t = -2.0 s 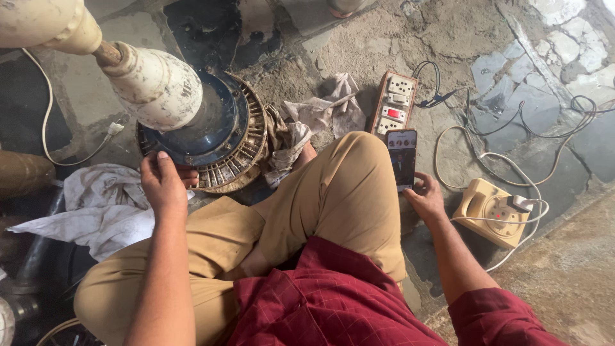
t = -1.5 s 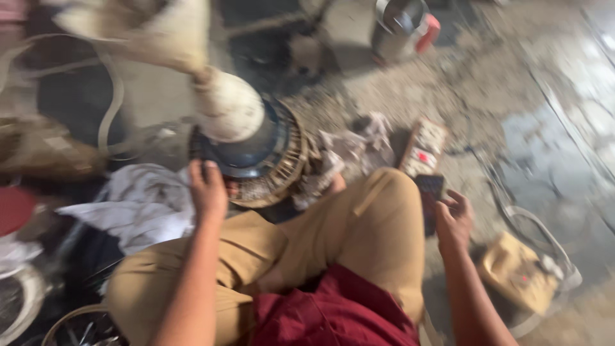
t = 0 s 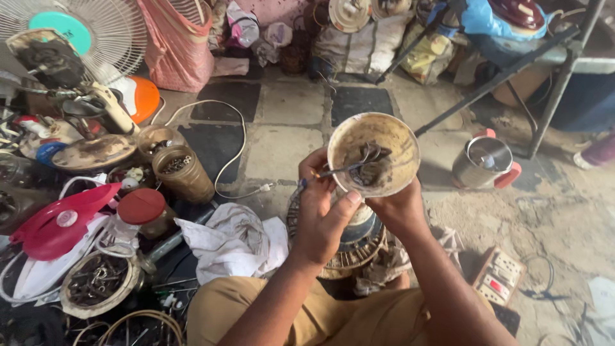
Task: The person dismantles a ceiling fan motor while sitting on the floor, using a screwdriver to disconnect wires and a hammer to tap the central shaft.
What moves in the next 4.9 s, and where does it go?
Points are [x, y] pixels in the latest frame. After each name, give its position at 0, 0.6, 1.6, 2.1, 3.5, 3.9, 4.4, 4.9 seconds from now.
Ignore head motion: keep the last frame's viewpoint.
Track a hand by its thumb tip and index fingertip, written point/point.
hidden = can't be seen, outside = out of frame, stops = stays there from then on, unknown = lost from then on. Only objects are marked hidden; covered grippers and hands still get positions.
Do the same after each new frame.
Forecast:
ceiling fan motor with downrod and cream canopies: [348, 213] [342, 215] [335, 207] [341, 202] [351, 182] [347, 178] [362, 180] [355, 189]
left hand: [353, 194]/[334, 150] [351, 203]/[343, 169] [360, 154]/[360, 158] [366, 145]/[360, 146] [360, 159]/[349, 146] [347, 161]/[341, 144] [394, 124]/[376, 104] [385, 117]/[362, 114]
right hand: [354, 188]/[366, 164] [352, 191]/[361, 167] [347, 144]/[368, 91] [341, 122]/[382, 86] [336, 191]/[366, 163] [335, 191]/[361, 159] [331, 181]/[363, 153] [341, 180]/[349, 152]

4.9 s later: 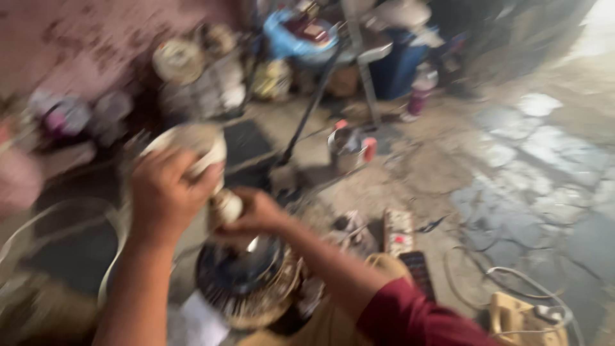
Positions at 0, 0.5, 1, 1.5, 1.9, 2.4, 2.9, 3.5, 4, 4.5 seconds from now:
ceiling fan motor with downrod and cream canopies: [234, 235] [230, 240] [217, 239] [217, 246] [218, 241] [223, 238] [231, 246] [232, 242] stops
left hand: [219, 163]/[194, 169] [222, 149]/[198, 158] [169, 141]/[155, 125] [173, 146]/[156, 145] [190, 141]/[165, 146] [142, 200]/[117, 197] [225, 254]/[210, 246] [221, 248]/[214, 238] stops
right hand: [221, 230]/[220, 197] [212, 222]/[224, 195] [251, 176]/[244, 160] [300, 238]/[298, 231] [229, 231]/[233, 224] [231, 232]/[234, 222] [238, 240]/[237, 219] [239, 239]/[236, 224] stops

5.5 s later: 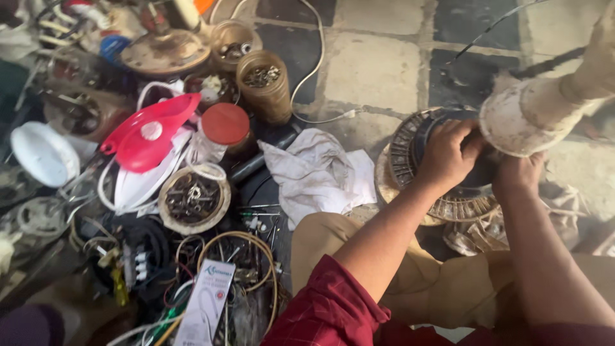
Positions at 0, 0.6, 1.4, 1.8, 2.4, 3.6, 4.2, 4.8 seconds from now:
ceiling fan motor with downrod and cream canopies: [495, 139] [485, 137] [483, 142] [475, 147] [465, 154] [490, 144] [493, 144] [499, 143]
left hand: [481, 136]/[481, 124] [474, 132]/[469, 117] [476, 126]/[469, 112] unknown
right hand: [512, 132]/[519, 121] [510, 132]/[510, 118] [488, 150]/[491, 141] unknown

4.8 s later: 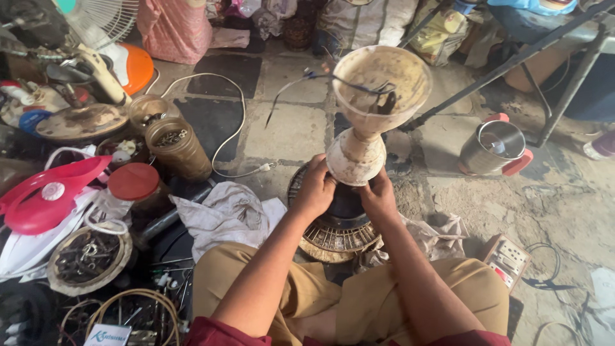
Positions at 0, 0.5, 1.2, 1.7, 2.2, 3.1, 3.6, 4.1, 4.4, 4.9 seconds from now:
yellow screwdriver: outside outside outside outside outside outside [106, 319] [254, 265] [346, 232] [392, 222]
left hand: [334, 175]/[336, 158] [332, 175]/[335, 159] [326, 215]/[324, 207] [320, 234]/[318, 226] [283, 228]/[281, 224] outside outside unknown
right hand: [355, 176]/[363, 155] [355, 175]/[360, 158] [349, 214]/[346, 203] [341, 223]/[339, 234] [342, 234]/[332, 266] [345, 225]/[337, 244] [358, 243]/[354, 239] [366, 231]/[363, 231] [385, 225]/[386, 216] [388, 231]/[382, 223]

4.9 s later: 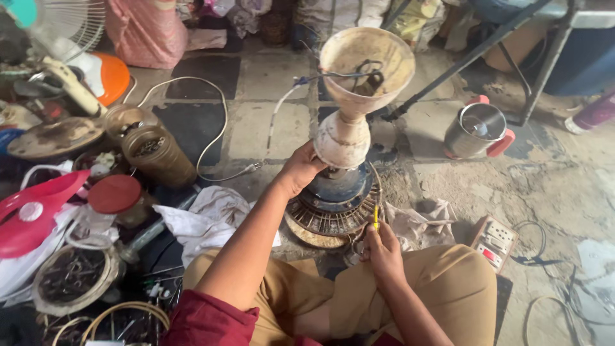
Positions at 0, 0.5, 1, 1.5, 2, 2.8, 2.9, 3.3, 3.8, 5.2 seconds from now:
ceiling fan motor with downrod and cream canopies: [339, 163] [337, 163] [340, 168] [341, 165] [332, 155] [324, 146] stops
yellow screwdriver: [376, 217] [363, 217] [360, 215] [360, 209] [365, 185] [357, 168] [356, 169] [357, 170] [352, 171] [350, 161]
left hand: [333, 160]/[334, 142] [330, 152]/[324, 146] [341, 158]/[338, 151] [342, 149]/[330, 133] [336, 140]/[326, 130] [331, 132]/[325, 118] [332, 132]/[324, 119] [331, 132]/[324, 120] [330, 132]/[323, 126] [333, 130]/[325, 125]
right hand: [373, 226]/[367, 218] [363, 225]/[362, 227] [361, 225]/[363, 226] [365, 220]/[360, 210] [363, 191]/[367, 183] [358, 172]/[360, 168] [357, 173]/[358, 171] [357, 173]/[360, 170] [349, 176]/[353, 169] [352, 165]/[350, 157]

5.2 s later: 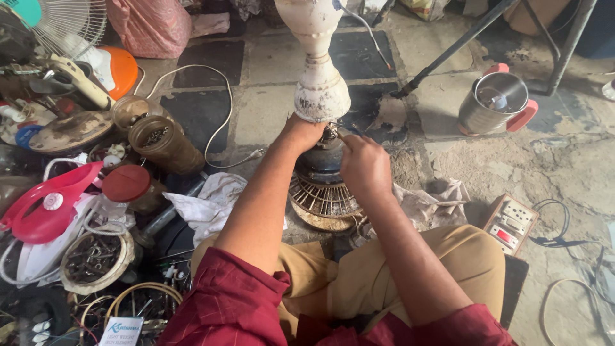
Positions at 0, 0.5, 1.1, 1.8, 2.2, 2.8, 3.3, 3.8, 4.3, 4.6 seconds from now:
ceiling fan motor with downrod and cream canopies: [323, 125] [323, 125] [322, 126] [322, 127] [324, 131] [326, 133] [325, 131] [325, 132] [329, 133] [333, 144]
yellow screwdriver: [345, 143] [345, 143] [344, 143] [346, 149] [355, 123] [359, 124] [341, 158] [317, 172] [360, 180] [377, 190]
left hand: [329, 111]/[323, 106] [328, 114]/[321, 109] [328, 113]/[322, 107] [328, 114]/[322, 107] [327, 118]/[322, 106] [329, 118]/[324, 102] [329, 119]/[322, 107] [330, 121]/[322, 110] [336, 131]/[330, 118] [337, 119]/[312, 97]
right hand: [348, 147]/[346, 139] [348, 147]/[347, 142] [348, 147]/[349, 146] [348, 153]/[353, 150] [343, 135]/[347, 129] [342, 131]/[344, 129] [326, 157]/[330, 149] [309, 159]/[310, 156] [346, 185]/[349, 170] [361, 186]/[375, 180]

